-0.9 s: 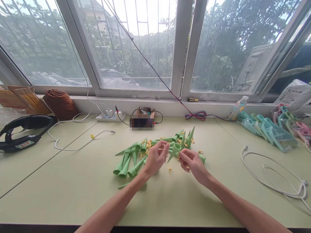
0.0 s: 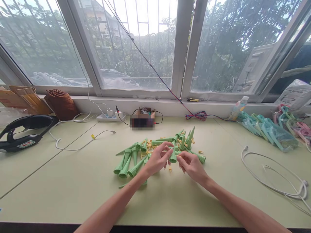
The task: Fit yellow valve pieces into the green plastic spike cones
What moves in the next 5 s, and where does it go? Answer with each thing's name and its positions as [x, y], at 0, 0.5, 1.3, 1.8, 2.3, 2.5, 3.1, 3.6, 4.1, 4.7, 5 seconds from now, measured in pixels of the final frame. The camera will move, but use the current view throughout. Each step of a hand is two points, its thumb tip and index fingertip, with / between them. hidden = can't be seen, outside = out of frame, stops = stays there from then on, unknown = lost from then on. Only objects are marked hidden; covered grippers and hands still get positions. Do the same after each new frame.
left hand: [174, 149]/[174, 149] [174, 151]/[175, 146] [173, 148]/[172, 154] [174, 151]/[174, 151] [175, 154]/[174, 149] [176, 155]/[174, 147] [172, 146]/[171, 153] [171, 145]/[171, 156] [173, 146]/[175, 154] [175, 150]/[175, 149] [173, 147]/[175, 150]

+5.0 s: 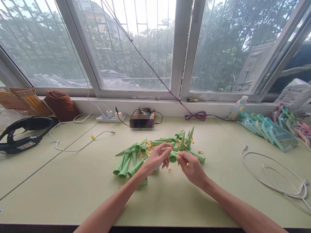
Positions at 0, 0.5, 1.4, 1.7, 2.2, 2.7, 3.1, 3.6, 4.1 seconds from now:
left hand: [173, 148]/[175, 150] [176, 155]/[174, 142] [169, 144]/[169, 151] [172, 148]/[171, 155] [173, 151]/[172, 155] [175, 153]/[174, 152] [175, 155]/[174, 149] [174, 156]/[173, 146] [175, 154]/[173, 146]

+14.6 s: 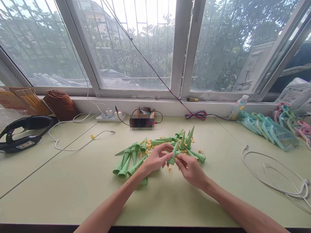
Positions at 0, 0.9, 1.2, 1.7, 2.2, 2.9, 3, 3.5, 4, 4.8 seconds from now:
right hand: [176, 160]/[180, 167] [175, 159]/[179, 166] [175, 156]/[178, 166] [178, 154]/[179, 162] [178, 156]/[177, 161] [177, 157]/[180, 164] [177, 155]/[180, 163] [179, 152]/[183, 161] [179, 151]/[184, 162] [177, 158]/[178, 165]

